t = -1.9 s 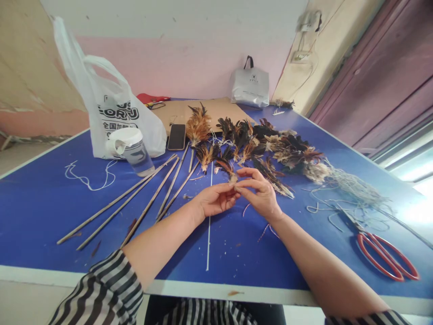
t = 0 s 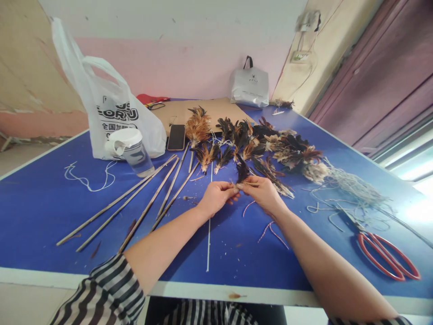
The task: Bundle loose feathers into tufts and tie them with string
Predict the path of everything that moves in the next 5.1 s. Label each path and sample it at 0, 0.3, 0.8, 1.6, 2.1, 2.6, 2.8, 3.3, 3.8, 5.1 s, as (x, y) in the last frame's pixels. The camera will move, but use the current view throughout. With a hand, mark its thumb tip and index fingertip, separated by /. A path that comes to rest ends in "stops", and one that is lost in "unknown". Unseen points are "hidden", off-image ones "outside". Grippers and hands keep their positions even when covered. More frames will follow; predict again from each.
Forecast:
brown and black feather tuft: (241, 173) (240, 175) (229, 169) (230, 173) (230, 175) (227, 173) stops
left hand: (241, 190)/(241, 194) (238, 192)/(239, 199) (237, 187)/(238, 189) (239, 189)/(240, 191) (237, 190)/(241, 189) (233, 187)/(239, 184) (234, 188)/(240, 186) (233, 187)/(238, 185) stops
right hand: (238, 184)/(239, 188) (236, 186)/(239, 191) (283, 181)/(283, 182) (266, 176)/(265, 176) (268, 167)/(267, 168) (245, 179)/(246, 181) (245, 181)/(245, 181) (242, 184)/(237, 182) (240, 185)/(235, 184) (238, 189)/(233, 184)

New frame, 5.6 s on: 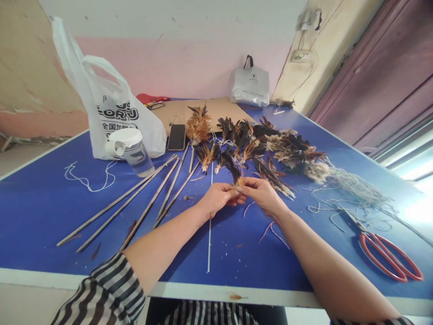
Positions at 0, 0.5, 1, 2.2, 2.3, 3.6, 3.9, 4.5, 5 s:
left hand: (243, 191)/(245, 195) (245, 194)/(245, 197) (238, 188)/(241, 188) (237, 188)/(239, 188) (237, 188)/(239, 188) (235, 187)/(237, 185) (235, 187)/(237, 186) (237, 188)/(239, 188) (238, 189)/(237, 190)
right hand: (238, 188)/(237, 187) (241, 188)/(239, 188) (236, 194)/(237, 182) (258, 187)/(256, 189) (258, 186)/(257, 189) (241, 193)/(235, 187) (241, 190)/(236, 187) (243, 189)/(238, 188) (283, 178)/(282, 178)

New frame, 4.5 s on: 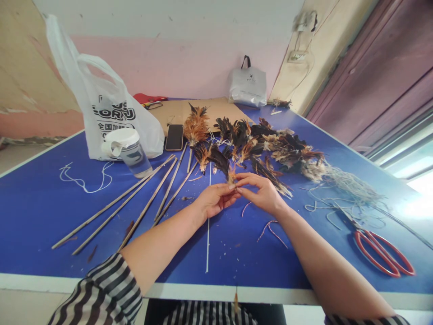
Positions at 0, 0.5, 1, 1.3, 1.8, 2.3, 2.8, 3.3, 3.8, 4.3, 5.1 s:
brown and black feather tuft: (227, 169) (230, 168) (228, 169) (228, 169) (229, 171) (234, 173) (234, 173) (235, 173) (235, 176) (235, 178) (227, 171)
bunch of loose dark feathers: (268, 172) (268, 172) (266, 172) (265, 169) (258, 168) (247, 168) (249, 166) stops
left hand: (234, 188)/(237, 188) (236, 188)/(235, 190) (234, 187)/(235, 188) (235, 187)/(235, 188) (236, 190)/(237, 190) (242, 193)/(241, 196) (243, 192)/(243, 196) (244, 193)/(243, 197) (242, 196)/(243, 198) (240, 196)/(239, 202) (236, 188)/(237, 190)
right hand: (241, 189)/(236, 187) (280, 177)/(279, 178) (275, 188)/(272, 189) (269, 176)/(271, 179) (259, 177)/(257, 179) (246, 179)/(246, 181) (244, 180)/(247, 182) (244, 182)/(249, 182) (243, 185)/(249, 183) (240, 182)/(245, 183) (251, 177)/(252, 178)

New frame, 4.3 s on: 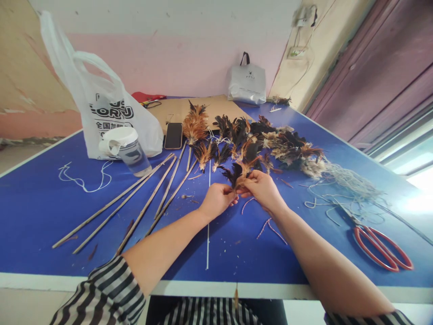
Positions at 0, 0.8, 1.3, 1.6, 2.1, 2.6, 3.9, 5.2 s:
brown and black feather tuft: (234, 176) (226, 169) (228, 171) (222, 164) (225, 167) (227, 170) (231, 169) (228, 165)
bunch of loose dark feathers: (249, 164) (253, 162) (242, 164) (250, 163) (240, 158) (244, 164) hidden hidden
left hand: (239, 193)/(239, 200) (236, 185)/(237, 187) (238, 187)/(241, 187) (233, 181)/(234, 182) (234, 182)/(237, 182) (239, 185)/(240, 186) (240, 187)/(241, 189) (235, 183)/(235, 184)
right hand: (239, 180)/(245, 181) (251, 174)/(251, 175) (239, 183)/(241, 184) (248, 176)/(247, 178) (237, 186)/(242, 187) (241, 178)/(245, 181) (239, 185)/(242, 186) (240, 181)/(242, 185)

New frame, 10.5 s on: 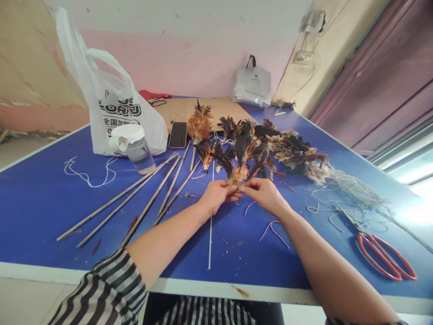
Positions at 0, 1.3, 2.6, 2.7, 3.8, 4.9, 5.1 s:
brown and black feather tuft: (237, 169) (228, 160) (237, 160) (240, 161) (239, 164) (259, 167) (259, 167)
left hand: (239, 187)/(240, 189) (232, 179)/(236, 179) (233, 178)/(234, 183) (233, 179)/(235, 182) (240, 184)/(243, 185) (243, 189)/(246, 195) (244, 189)/(246, 195)
right hand: (240, 188)/(243, 192) (237, 193)/(238, 194) (260, 172)/(260, 175) (255, 176)/(254, 178) (243, 179)/(243, 183) (242, 183)/(247, 192) (243, 184)/(245, 194)

